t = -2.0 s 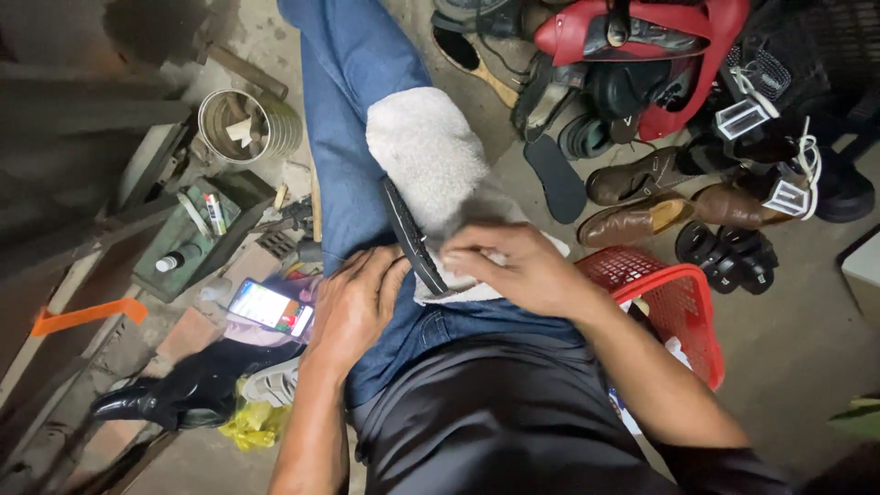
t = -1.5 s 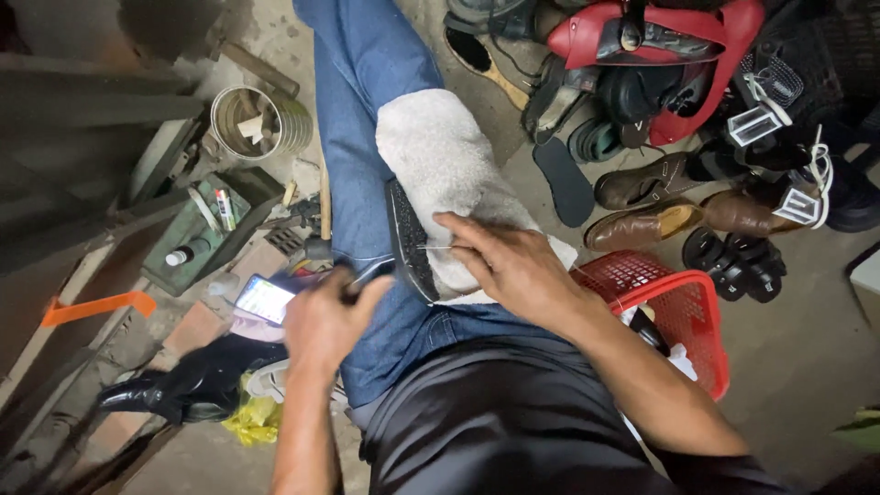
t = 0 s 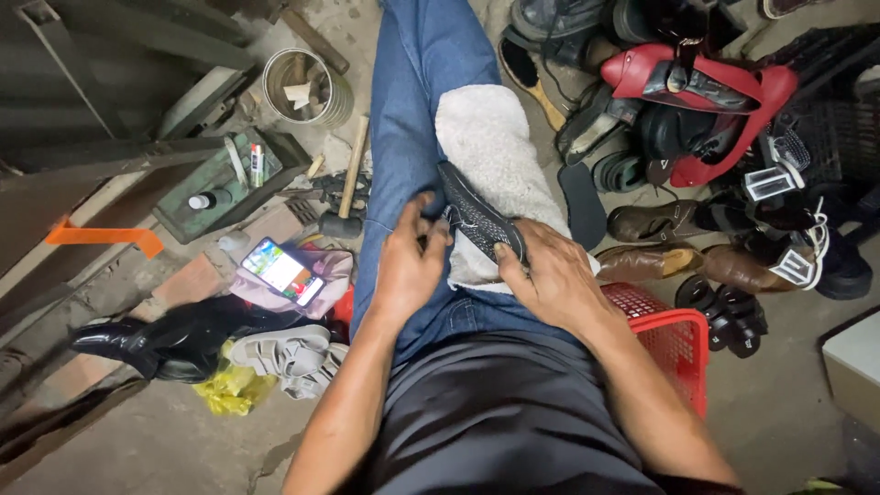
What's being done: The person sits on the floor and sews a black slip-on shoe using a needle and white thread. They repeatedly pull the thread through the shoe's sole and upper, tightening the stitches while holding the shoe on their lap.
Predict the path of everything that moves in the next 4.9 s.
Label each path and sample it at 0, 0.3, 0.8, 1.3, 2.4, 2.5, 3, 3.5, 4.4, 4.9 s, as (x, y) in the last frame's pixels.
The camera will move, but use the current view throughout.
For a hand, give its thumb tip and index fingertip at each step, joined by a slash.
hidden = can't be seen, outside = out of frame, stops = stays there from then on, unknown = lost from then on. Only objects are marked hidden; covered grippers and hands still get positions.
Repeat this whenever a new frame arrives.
black slip-on shoe: (480, 216) (480, 217) (481, 216) (482, 216) (482, 214) (482, 215) (481, 217) (461, 223) (480, 220) (487, 211)
sewing awl needle: (425, 234) (428, 217) (424, 279) hidden hidden hidden (452, 233) hidden hidden (473, 256)
white thread: (459, 224) (461, 220) (471, 235) (467, 209) (437, 226) (434, 228) (465, 217) (401, 248) (387, 240) (392, 240)
left hand: (439, 231)/(432, 203) (449, 220)/(453, 228) (446, 266)/(441, 289) (453, 227)/(461, 211) (447, 227)/(465, 221) (454, 272)/(462, 276) (465, 232)/(465, 224) (305, 281)/(311, 301) (465, 262)/(476, 243) (474, 255)/(488, 232)
right hand: (498, 242)/(509, 249) (500, 242)/(511, 251) (501, 236)/(509, 250) (508, 237)/(520, 258) (504, 236)/(522, 263) (505, 237)/(521, 262) (503, 239)/(528, 272) (533, 241)/(542, 259) (544, 261)/(524, 228) (517, 263)/(552, 271)

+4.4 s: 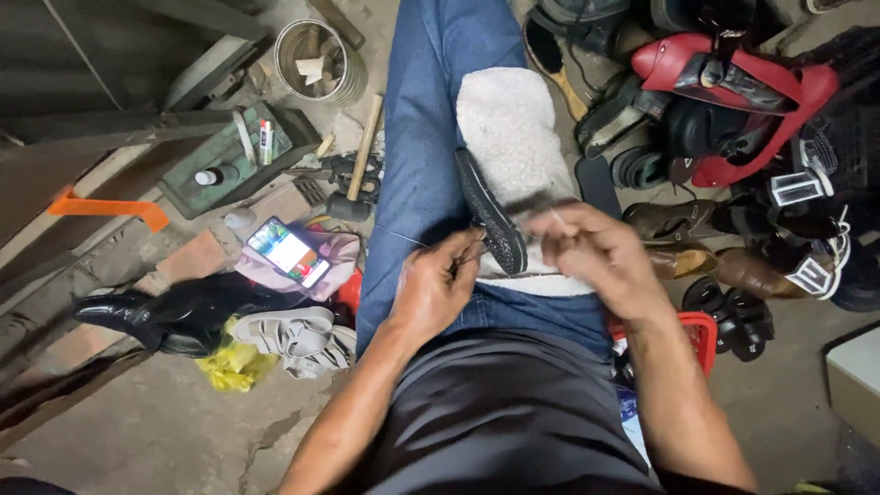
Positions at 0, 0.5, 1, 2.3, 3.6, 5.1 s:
black slip-on shoe: (491, 214) (498, 205) (510, 198) (500, 201) (469, 219) (468, 209)
sewing awl needle: hidden (483, 252) (497, 227) (494, 230) hidden (400, 261)
white thread: (404, 238) (408, 236) (421, 233) (421, 233) hidden (443, 231)
left hand: (474, 257)/(486, 238) (484, 251)/(499, 227) (470, 265)/(491, 228) (463, 259)/(494, 232) (469, 248)/(461, 245) (422, 262)/(400, 280)
right hand: (559, 260)/(538, 225) (527, 260)/(563, 269) (557, 235)/(556, 250) (529, 248)/(542, 254) (523, 244)/(504, 246) (485, 276)/(496, 234)

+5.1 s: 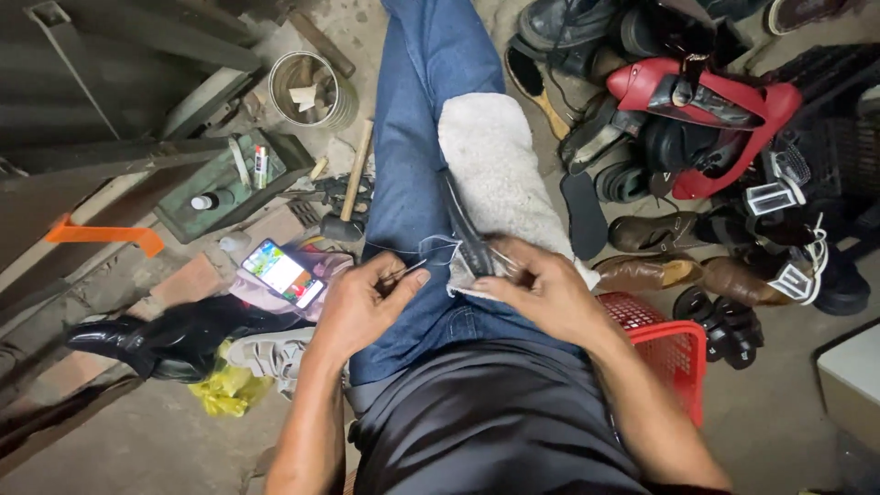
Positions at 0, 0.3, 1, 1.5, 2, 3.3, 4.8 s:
black slip-on shoe: (465, 226) (478, 225) (482, 228) (476, 229) (458, 237) (506, 219) (509, 218)
sewing awl needle: (399, 276) (414, 268) (438, 272) (453, 274) (306, 296) hidden hidden
white thread: (437, 247) (456, 245) (472, 269) (473, 261) (393, 267) (416, 249) (427, 245)
left hand: (420, 277)/(399, 296) (435, 273)/(421, 279) (468, 295)/(452, 316) (473, 282)/(475, 274) (323, 299)/(317, 299) (500, 261)/(508, 253) (492, 279)/(517, 256)
right hand: (481, 291)/(492, 249) (508, 279)/(514, 252) (504, 258)/(521, 284) (498, 275)/(505, 254) (580, 234)/(595, 221) (548, 260)/(571, 277) (539, 255)/(543, 256)

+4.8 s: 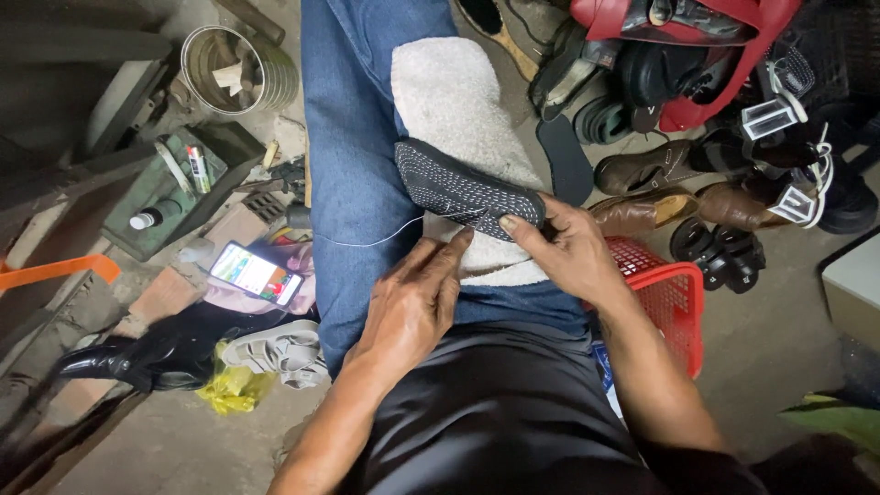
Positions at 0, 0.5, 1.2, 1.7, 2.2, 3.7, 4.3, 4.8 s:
black slip-on shoe: (469, 190) (453, 203) (423, 219) (423, 217) (412, 221) (433, 204) (421, 208) (421, 208)
sewing awl needle: hidden hidden hidden (422, 254) (345, 281) (428, 245) (253, 335) (332, 309)
white thread: (374, 241) (374, 241) (441, 240) (444, 235) (384, 256) (417, 231) (358, 271) (416, 248)
left hand: (452, 267)/(476, 237) (442, 257)/(464, 254) (418, 254)/(413, 265) (426, 256)/(421, 255) (373, 284)/(336, 305) (420, 236)/(420, 236) (273, 338)/(281, 335) (409, 268)/(414, 250)
right hand: (505, 228)/(511, 227) (469, 249)/(497, 240) (467, 247)/(457, 248) (469, 239)/(453, 223) (465, 254)/(461, 221) (467, 251)/(488, 258) (517, 212)/(527, 213) (449, 244)/(426, 216)

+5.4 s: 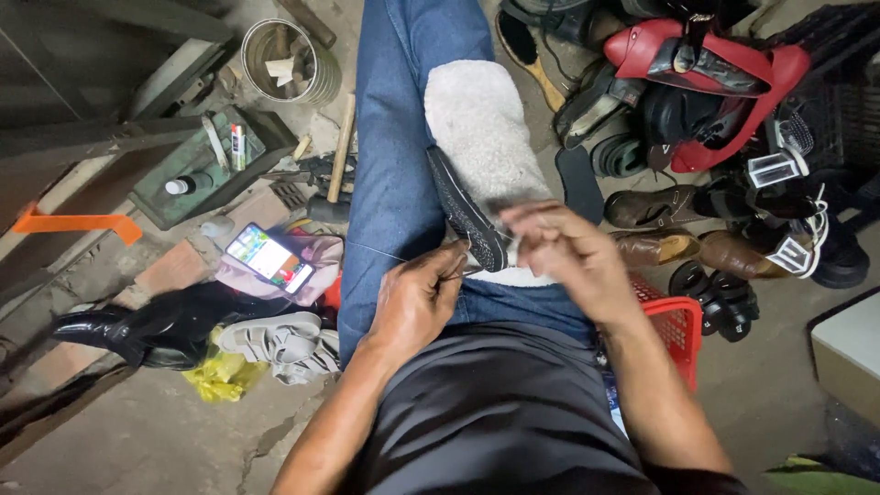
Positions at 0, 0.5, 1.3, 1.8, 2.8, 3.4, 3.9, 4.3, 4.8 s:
black slip-on shoe: (465, 209) (493, 198) (489, 197) (491, 197) (461, 209) (454, 211) stops
sewing awl needle: (461, 274) (509, 256) (524, 224) (522, 225) hidden (441, 238) (424, 244) (390, 259) (376, 275)
white thread: (382, 253) (386, 246) (410, 238) (410, 238) (495, 219) (481, 264) (473, 232) (423, 232) (431, 230)
left hand: (455, 265)/(469, 253) (497, 241)/(503, 250) (499, 261)/(525, 236) (489, 262)/(521, 237) (431, 259)/(462, 243) (452, 250)/(447, 235) (445, 257)/(413, 261) (419, 270)/(381, 280) (414, 263)/(402, 260)
right hand: (535, 248)/(514, 224) (534, 250)/(561, 265) (545, 237)/(546, 249) (545, 239)/(549, 252) (551, 207)/(560, 226) (521, 260)/(503, 259) (493, 253)/(472, 206) (500, 257)/(521, 284) (537, 258)/(523, 289)

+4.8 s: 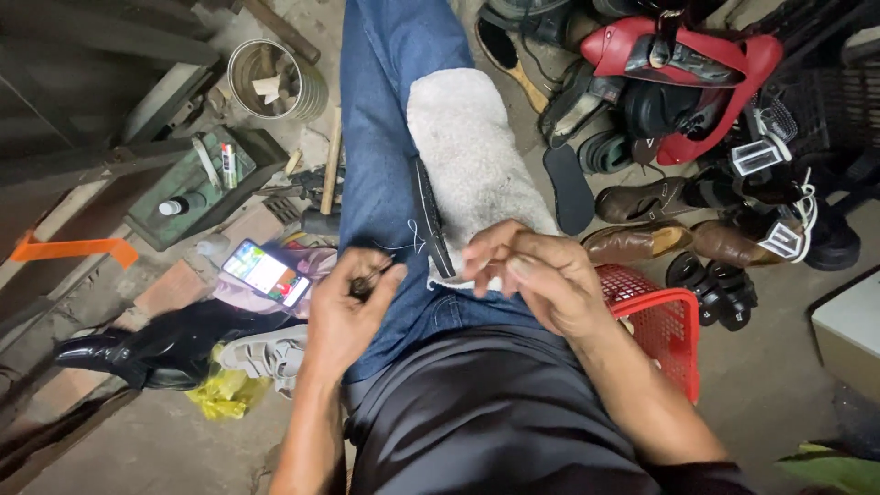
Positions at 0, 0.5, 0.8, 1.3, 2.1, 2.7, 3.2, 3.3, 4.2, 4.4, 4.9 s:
black slip-on shoe: (432, 217) (440, 218) (448, 213) (437, 217) (434, 213) (464, 200) (478, 191) (477, 192) (476, 191) (476, 191) (462, 202)
sewing awl needle: (364, 285) (402, 266) (425, 255) hidden hidden (456, 253) (478, 220) (484, 223) (491, 223) (491, 222) hidden
white thread: (413, 238) (399, 248) (438, 241) (419, 253) (365, 246) (372, 246) (396, 229) (396, 229) (396, 229) (396, 229) hidden
left hand: (401, 271)/(389, 268) (427, 294)/(430, 306) (426, 255)/(413, 275) (380, 314)/(394, 312) (428, 266)/(434, 253) (459, 250)/(475, 243) (460, 261)/(476, 235) (467, 261)/(485, 235) (471, 262)/(495, 234) (470, 265)/(496, 237) (443, 253)/(472, 241)
right hand: (514, 260)/(503, 291) (455, 269)/(475, 260) (470, 263)/(506, 274) (470, 265)/(501, 258) (480, 253)/(487, 280) (498, 249)/(532, 271) (531, 221)/(545, 246) (531, 222)/(544, 245) (533, 225)/(544, 245) (530, 226)/(545, 245) (477, 250)/(507, 258)

